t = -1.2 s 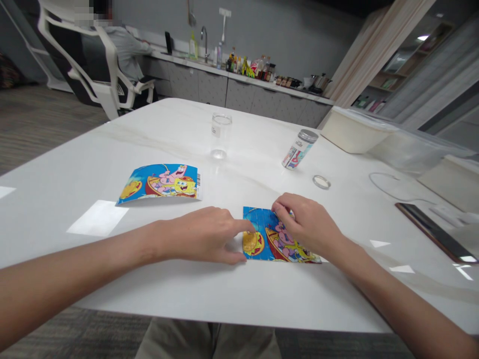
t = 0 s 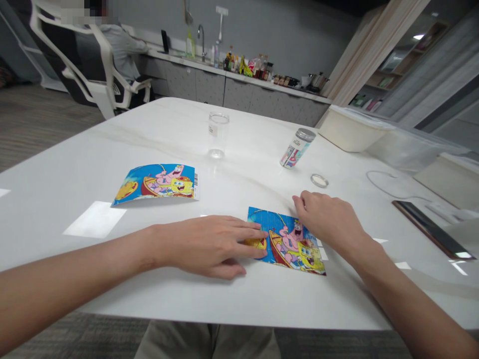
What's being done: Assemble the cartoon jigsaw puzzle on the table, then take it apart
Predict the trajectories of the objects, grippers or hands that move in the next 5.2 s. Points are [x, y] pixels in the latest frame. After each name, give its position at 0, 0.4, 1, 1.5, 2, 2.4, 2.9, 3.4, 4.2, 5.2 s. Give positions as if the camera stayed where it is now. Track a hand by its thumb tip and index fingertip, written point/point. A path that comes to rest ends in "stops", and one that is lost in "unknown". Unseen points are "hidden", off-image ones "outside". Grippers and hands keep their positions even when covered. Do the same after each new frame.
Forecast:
SpongeBob jigsaw puzzle: [284, 239] [277, 234] [262, 233] [253, 236] stops
left hand: [244, 272]/[267, 259] [243, 268]/[258, 256] [245, 255]/[250, 242] [244, 258]/[263, 237] [244, 254]/[246, 245] [238, 238]/[233, 229] [236, 240]/[237, 240] [235, 234]/[234, 236] [235, 265]/[255, 225] [243, 257]/[252, 206]
right hand: [298, 199]/[305, 209] [289, 200]/[294, 209] [275, 204]/[275, 212] [263, 237]/[254, 221] [262, 258]/[250, 222] [267, 244]/[254, 219] [264, 246]/[250, 228] [266, 243]/[254, 229] [270, 229]/[268, 217] [242, 247]/[243, 199]

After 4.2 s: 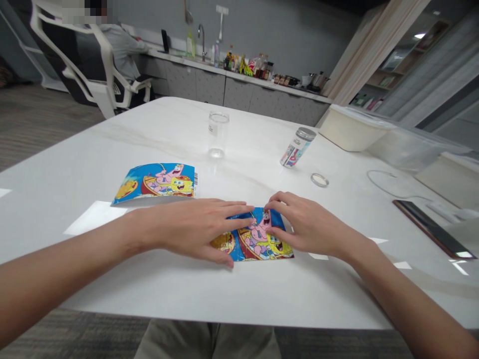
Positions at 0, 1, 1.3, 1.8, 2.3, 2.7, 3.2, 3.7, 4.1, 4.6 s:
SpongeBob jigsaw puzzle: [251, 234] [244, 233] [242, 228] [248, 231] stops
left hand: [235, 263]/[255, 224] [243, 256]/[251, 205] [246, 254]/[255, 203] [248, 202]/[253, 184] [280, 260]/[283, 224] [274, 263]/[279, 224] [275, 272]/[280, 223] [276, 264]/[280, 223] stops
right hand: [270, 227]/[268, 216] [242, 246]/[243, 198] [241, 244]/[244, 197] [283, 183]/[263, 172] [288, 182]/[267, 179] [283, 184]/[264, 187] [282, 183]/[262, 184] [280, 185]/[262, 186] stops

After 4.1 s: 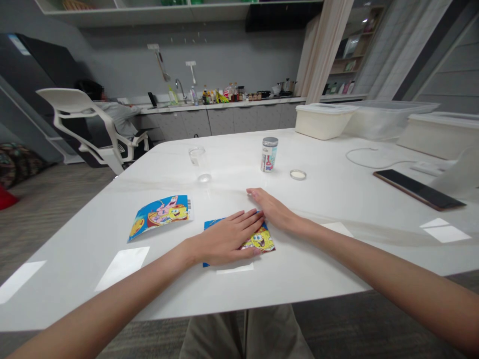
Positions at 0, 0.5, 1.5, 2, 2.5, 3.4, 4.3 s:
SpongeBob reference picture sheet: [160, 214] [160, 214] [160, 214] [160, 214] [160, 214] [192, 195] [221, 198]
left hand: [262, 254]/[264, 222] [262, 256]/[265, 223] [261, 250]/[264, 222] [256, 239]/[264, 221] [223, 215]/[243, 211] [185, 192]/[184, 191] [210, 194]/[209, 180]
right hand: [252, 192]/[244, 198] [252, 192]/[244, 197] [250, 192]/[243, 192] [250, 192]/[242, 191] [251, 192]/[242, 191] [248, 196]/[242, 191] [239, 200]/[238, 196]

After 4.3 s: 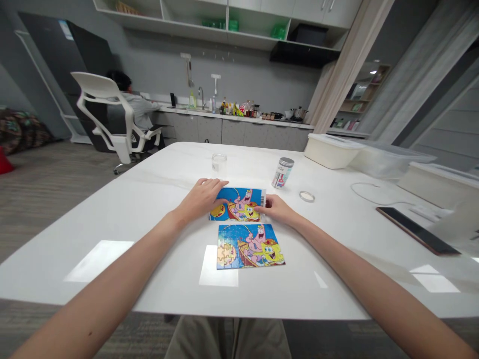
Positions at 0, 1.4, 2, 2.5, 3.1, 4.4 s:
SpongeBob reference picture sheet: [237, 204] [245, 210] [246, 206] [246, 210] [246, 209] [249, 202]
left hand: [226, 199]/[228, 185] [273, 308]/[302, 288] [273, 310]/[299, 286] [274, 312]/[298, 286] [274, 316]/[297, 287] [223, 269]/[231, 229]
right hand: [252, 210]/[250, 205] [260, 217]/[255, 211] [260, 216]/[256, 209] [259, 215]/[254, 208] [261, 214]/[255, 208] [263, 210]/[261, 207]

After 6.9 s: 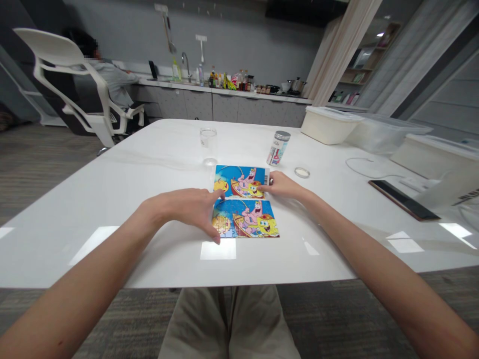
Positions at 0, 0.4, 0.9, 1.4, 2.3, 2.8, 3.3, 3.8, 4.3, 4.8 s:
left hand: [221, 243]/[220, 205] [221, 243]/[221, 203] [221, 244]/[223, 200] [221, 242]/[222, 202] [220, 237]/[222, 204] [225, 221]/[218, 199] [219, 237]/[219, 200] [220, 237]/[221, 200] [218, 237]/[221, 198] [221, 203]/[213, 190]
right hand: [258, 188]/[257, 187] [258, 188]/[260, 188] [257, 189]/[256, 186] [258, 189]/[258, 188] [258, 189]/[257, 188] [258, 189]/[255, 187] [258, 190]/[256, 187] [258, 190]/[255, 187] [258, 190]/[255, 187] [257, 182]/[254, 176]

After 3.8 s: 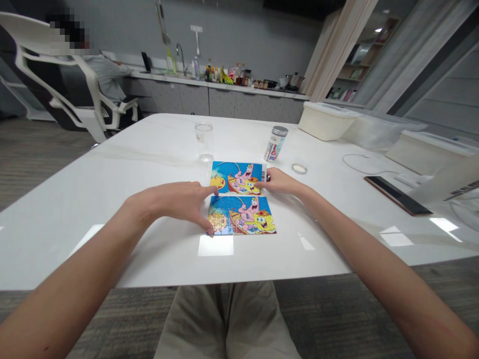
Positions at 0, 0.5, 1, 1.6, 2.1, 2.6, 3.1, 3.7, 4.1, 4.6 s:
SpongeBob reference picture sheet: [238, 178] [239, 178] [240, 169] [236, 173] [238, 172] [239, 176] [238, 169] [238, 169] [242, 169] [245, 172]
left hand: [216, 234]/[217, 196] [214, 234]/[217, 194] [217, 200]/[209, 187] [212, 195]/[202, 182] [214, 194]/[202, 178] [217, 197]/[208, 177] [214, 188]/[202, 170] [213, 188]/[201, 172] [214, 197]/[212, 181] [216, 204]/[208, 198]
right hand: [255, 186]/[252, 183] [255, 187]/[252, 184] [254, 178]/[251, 172] [255, 174]/[252, 172] [255, 175]/[250, 172] [252, 180]/[247, 177] [254, 174]/[250, 171] [253, 175]/[250, 172] [257, 166]/[255, 163] [262, 167]/[262, 156]

